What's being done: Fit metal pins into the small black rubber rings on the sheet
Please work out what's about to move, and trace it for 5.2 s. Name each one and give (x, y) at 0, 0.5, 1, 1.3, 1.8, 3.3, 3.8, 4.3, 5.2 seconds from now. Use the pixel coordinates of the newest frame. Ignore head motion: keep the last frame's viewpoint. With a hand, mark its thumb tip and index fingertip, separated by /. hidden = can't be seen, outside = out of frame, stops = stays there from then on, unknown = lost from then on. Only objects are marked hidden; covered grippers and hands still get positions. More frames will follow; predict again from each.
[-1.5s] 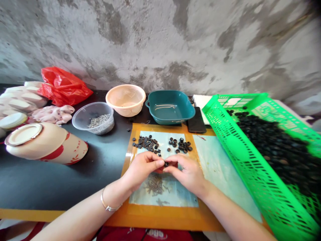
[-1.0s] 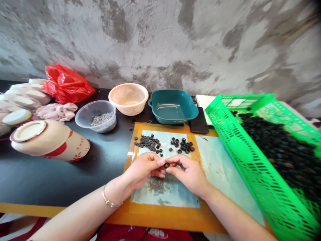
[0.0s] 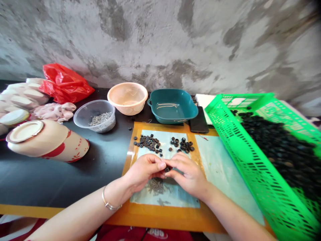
left hand: (168, 164)/(163, 168) (170, 163)/(169, 169) (174, 182)/(175, 167) (175, 180)/(173, 162) (156, 155)/(160, 150) (170, 162)/(167, 158) (166, 163)/(165, 159) (167, 161)/(164, 157) (168, 161)/(163, 156)
right hand: (166, 173)/(159, 162) (166, 170)/(164, 165) (169, 173)/(172, 173) (169, 172)/(167, 167) (185, 159)/(181, 156) (170, 160)/(168, 162) (171, 161)/(169, 164) (175, 156)/(173, 151) (170, 163)/(167, 155)

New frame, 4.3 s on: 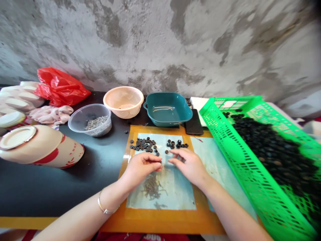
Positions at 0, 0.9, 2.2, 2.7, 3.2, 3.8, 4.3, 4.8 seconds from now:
small black rubber ring: hidden (165, 163) (167, 167) (166, 169) (165, 168) (164, 169) (165, 173) (166, 173)
left hand: (163, 164)/(160, 160) (164, 164)/(159, 159) (163, 169)/(163, 165) (163, 169)/(163, 165) (164, 168)/(162, 166) (165, 169)/(161, 170) (165, 171)/(163, 173) (166, 173)/(163, 169)
right hand: (170, 158)/(169, 153) (166, 165)/(163, 158) (167, 170)/(165, 165) (168, 171)/(166, 167) (163, 172)/(165, 167) (163, 174)/(165, 165) (164, 177)/(162, 168) (165, 177)/(161, 167)

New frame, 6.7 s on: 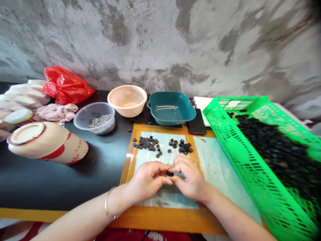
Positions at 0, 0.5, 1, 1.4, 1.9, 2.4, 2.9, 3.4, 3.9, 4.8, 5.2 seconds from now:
small black rubber ring: (170, 174) (170, 171) (177, 170) (231, 141) hidden hidden hidden hidden hidden hidden hidden
small black disc: hidden hidden hidden hidden (157, 156) (162, 159) (163, 163) (163, 163) (163, 157) (164, 159) (164, 161)
left hand: (172, 183)/(172, 173) (171, 171)/(168, 170) (162, 153)/(164, 154) (156, 149)/(157, 148) (157, 158)/(160, 155) (159, 161)/(164, 158) (162, 166)/(168, 162) (164, 165)/(167, 162) (164, 159)/(161, 155) (164, 162)/(163, 158) (164, 163)/(165, 160)
right hand: (171, 173)/(173, 176) (168, 172)/(166, 165) (175, 171)/(175, 168) (248, 147)/(230, 136) (160, 170)/(161, 169) (167, 160)/(167, 159) (167, 164)/(167, 157) (166, 164)/(167, 158) (190, 151)/(191, 150) (170, 164)/(169, 156) (169, 166)/(169, 159)

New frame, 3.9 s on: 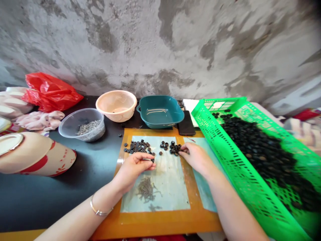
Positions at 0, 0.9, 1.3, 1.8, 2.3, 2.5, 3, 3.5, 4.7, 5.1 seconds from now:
small black rubber ring: hidden (159, 163) (158, 165) (157, 166) (156, 167) (156, 167) (157, 170) (156, 173) (159, 176) (160, 172)
left hand: (154, 163)/(152, 158) (153, 165)/(153, 161) (154, 166)/(154, 163) (154, 167)/(155, 164) (156, 165)/(154, 166) (156, 166)/(153, 167) (158, 165)/(152, 172) (158, 167)/(153, 174) (166, 190)/(161, 174) (163, 184)/(160, 167)
right hand: (181, 152)/(181, 152) (160, 167)/(159, 159) (159, 169)/(158, 162) (159, 170)/(157, 163) (157, 171)/(155, 164) (157, 172)/(155, 164) (158, 172)/(156, 169) (157, 175)/(158, 174) (156, 180)/(158, 178) (157, 177)/(154, 171)

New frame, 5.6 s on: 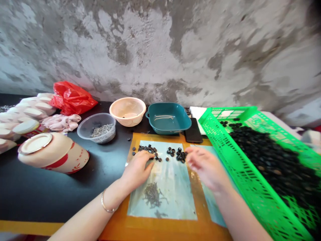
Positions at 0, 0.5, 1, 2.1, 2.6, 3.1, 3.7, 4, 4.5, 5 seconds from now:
thin metal pin: hidden hidden hidden (166, 167) (164, 171) (161, 174) hidden hidden hidden hidden
left hand: (152, 162)/(156, 156) (154, 163)/(158, 156) (157, 162)/(160, 160) (164, 174)/(160, 169) (165, 176)/(158, 170) (164, 178)/(158, 172) (165, 174)/(160, 167) (165, 174)/(162, 168) (164, 171)/(162, 165) (163, 173)/(164, 170)
right hand: (195, 157)/(188, 154) (162, 195)/(162, 193) (166, 177)/(165, 179) (165, 167)/(167, 168) (165, 171)/(165, 172) (164, 174)/(164, 176) (185, 158)/(181, 154) (186, 158)/(183, 157) (171, 171)/(165, 163) (169, 175)/(166, 170)

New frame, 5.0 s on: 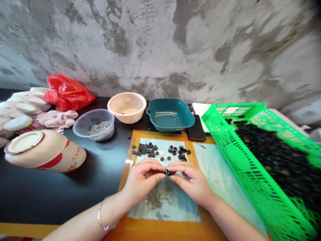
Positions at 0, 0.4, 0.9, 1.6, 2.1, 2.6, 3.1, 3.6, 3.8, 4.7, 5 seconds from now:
small black rubber ring: (169, 173) (169, 175) (169, 176) (166, 175) (167, 181) (165, 183) (165, 184) (165, 184) (169, 181) (170, 188) (169, 182)
left hand: (165, 175)/(166, 171) (165, 177)/(167, 173) (166, 178)/(167, 174) (166, 169)/(162, 175) (168, 171)/(163, 182) (169, 172)/(160, 184) (170, 173)/(160, 187) (163, 166)/(160, 185) (166, 176)/(165, 177) (178, 200)/(175, 185) (174, 194)/(170, 175)
right hand: (172, 176)/(168, 171) (172, 179)/(168, 170) (172, 180)/(169, 171) (168, 179)/(165, 173) (166, 184)/(161, 173) (163, 186)/(160, 180) (162, 188)/(164, 185) (163, 188)/(164, 186) (167, 185)/(169, 184) (166, 190)/(174, 193) (167, 186)/(165, 180)

